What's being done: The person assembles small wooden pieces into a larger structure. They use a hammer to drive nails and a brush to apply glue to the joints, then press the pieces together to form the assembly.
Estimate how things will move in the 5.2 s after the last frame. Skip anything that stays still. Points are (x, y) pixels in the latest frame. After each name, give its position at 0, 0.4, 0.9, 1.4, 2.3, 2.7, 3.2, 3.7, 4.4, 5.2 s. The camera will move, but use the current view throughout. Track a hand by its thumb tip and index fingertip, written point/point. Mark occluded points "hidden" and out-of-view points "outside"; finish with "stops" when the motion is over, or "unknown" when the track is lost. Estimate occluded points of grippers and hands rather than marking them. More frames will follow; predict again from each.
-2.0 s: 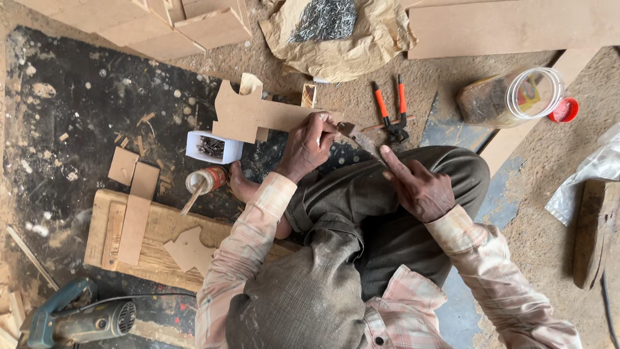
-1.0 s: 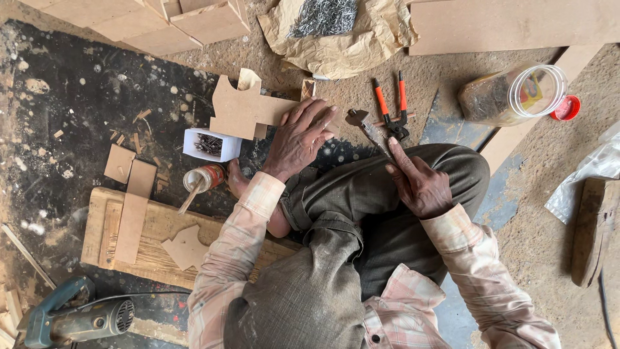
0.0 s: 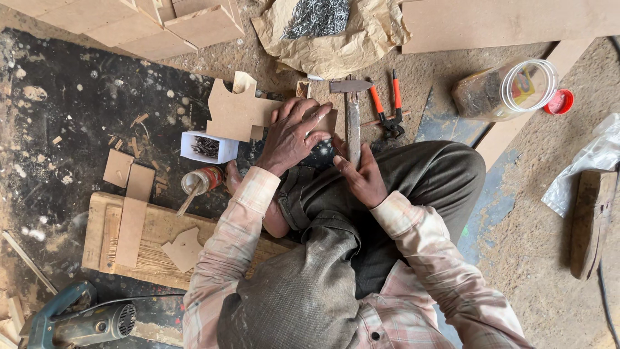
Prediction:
wooden-handled hammer: (353, 116) (368, 133) (361, 134) (357, 139) (361, 139) (367, 130) (363, 134) (358, 139) (354, 137) (389, 119)
wooden assembly with shaped side panels: (262, 112) (244, 117) (229, 122) (227, 123) (234, 124) (242, 121) (241, 122) (238, 123) (244, 123) (289, 85)
left hand: (327, 139)/(329, 107) (328, 139)/(329, 107) (328, 139)/(329, 108) (328, 137)/(328, 106) (327, 138)/(328, 108) (328, 137)/(329, 105) (338, 143)/(327, 103) (337, 142)/(326, 104) (337, 143)/(326, 105) (293, 23)/(294, 8)
right hand: (336, 157)/(341, 144) (374, 176)/(386, 138) (377, 176)/(377, 141) (376, 176)/(374, 145) (377, 175)/(377, 143) (382, 172)/(385, 138) (379, 173)/(380, 141) (378, 177)/(375, 147) (376, 176)/(373, 143) (391, 160)/(405, 127)

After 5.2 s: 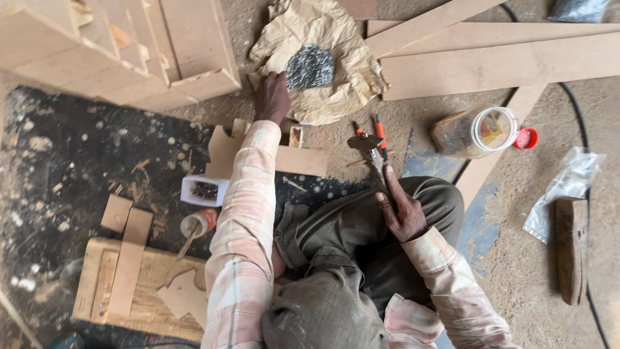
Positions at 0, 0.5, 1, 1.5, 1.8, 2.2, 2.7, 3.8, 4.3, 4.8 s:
wooden-handled hammer: (375, 160) (375, 158) (375, 156) (375, 157) (375, 158) (374, 159) (371, 159) (357, 168) (352, 172) (352, 172)
wooden assembly with shaped side panels: (285, 159) (285, 159) (285, 159) (289, 153) (288, 153) (284, 154) (281, 153) (269, 156) (264, 157) (264, 157)
left hand: (285, 79)/(286, 67) (284, 77)/(283, 70) (299, 120)/(303, 116) (317, 158)/(317, 151) (318, 159)/(316, 151) (319, 158)/(316, 150) (321, 158)/(318, 151) (322, 163)/(318, 156) stops
right hand: (380, 197)/(390, 167) (379, 194)/(390, 164) (381, 194)/(393, 165) (380, 196)/(391, 165) (381, 196)/(391, 166) (380, 196)/(391, 166) (377, 196)/(388, 166) (370, 203)/(373, 174) (369, 206)/(369, 177) (370, 207)/(369, 179)

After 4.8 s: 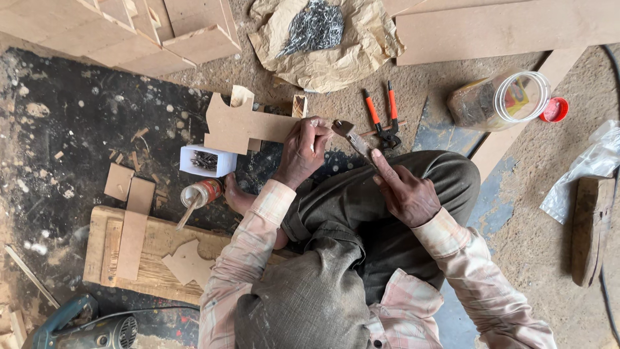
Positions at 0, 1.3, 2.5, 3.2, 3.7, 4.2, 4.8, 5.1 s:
left hand: (325, 134)/(321, 127) (333, 145)/(319, 121) (322, 151)/(297, 137) (319, 138)/(319, 136) (319, 137)/(318, 136) (319, 135)/(318, 132) stops
right hand: (376, 181)/(376, 151) (376, 183)/(371, 153) (378, 178)/(381, 145) (376, 179)/(378, 149) (374, 181)/(370, 151) (375, 178)/(372, 148) (374, 178)/(369, 149) (375, 171)/(386, 135)

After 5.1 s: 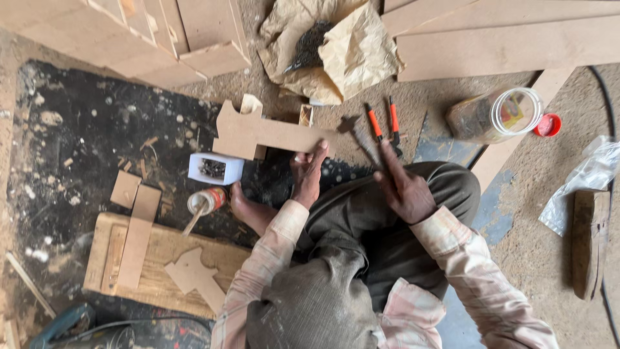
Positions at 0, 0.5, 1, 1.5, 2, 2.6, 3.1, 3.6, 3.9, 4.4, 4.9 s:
wooden-handled hammer: (364, 142) (375, 128) (374, 125) (385, 127) stops
wooden assembly with shaped side panels: (269, 134) (270, 122) (291, 122) (302, 111) (313, 100) (295, 124) (325, 116) outside outside (576, 133) (566, 134)
L-shaped wooden assembly with two blocks: (211, 32) (211, 32) (211, 32) (211, 32) (211, 32) (211, 32) (211, 32) (211, 32) (211, 32) (211, 32) outside
left hand: (324, 142)/(323, 141) (328, 157)/(324, 153) (329, 137)/(326, 131) (359, 117)/(355, 115) (352, 130)/(349, 127) (348, 123)/(343, 124) (381, 162)/(378, 155) (382, 162)/(378, 145) (352, 143)/(349, 134) (263, 116)/(246, 100) (236, 82)/(204, 27)
right hand: (379, 179)/(390, 144) (377, 149)/(385, 131) (358, 157)/(376, 117) (342, 168)/(375, 110) (357, 150)/(377, 114) (362, 146)/(369, 112) (374, 184)/(379, 165) (569, 202)/(588, 200) (594, 160)/(614, 165) (560, 136)/(578, 136) (559, 140)/(574, 139)

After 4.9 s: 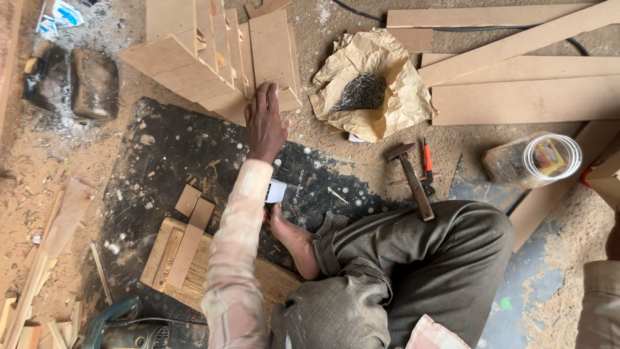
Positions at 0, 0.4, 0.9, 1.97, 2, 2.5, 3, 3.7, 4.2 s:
L-shaped wooden assembly with two blocks: (273, 56) (278, 59) (315, 151) (343, 181) (342, 180) (342, 183) (340, 183) (338, 186) (341, 189)
left hand: (289, 117)/(270, 76) (287, 96)/(285, 84) (274, 165)/(272, 145) (297, 173)/(300, 165) (299, 176)/(299, 164) (301, 201)/(296, 176) (290, 177)/(297, 175) (302, 196)/(284, 180) (312, 208)/(287, 185)
right hand: (604, 188)/outside outside (502, 193)/(510, 181) (380, 169)/(382, 160) (380, 168)/(382, 159) (377, 167)/(382, 159) (376, 165)/(381, 157) (374, 174)/(381, 161) (373, 192)/(380, 162)

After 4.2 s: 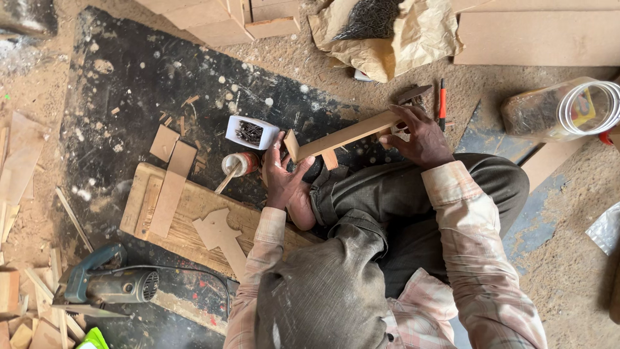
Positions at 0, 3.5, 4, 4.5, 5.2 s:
shaped MDF side panel: hidden outside outside (207, 289) (214, 254)
left hand: (311, 157)/(281, 130) outside outside (219, 304)/(217, 298) (229, 264)/(205, 266)

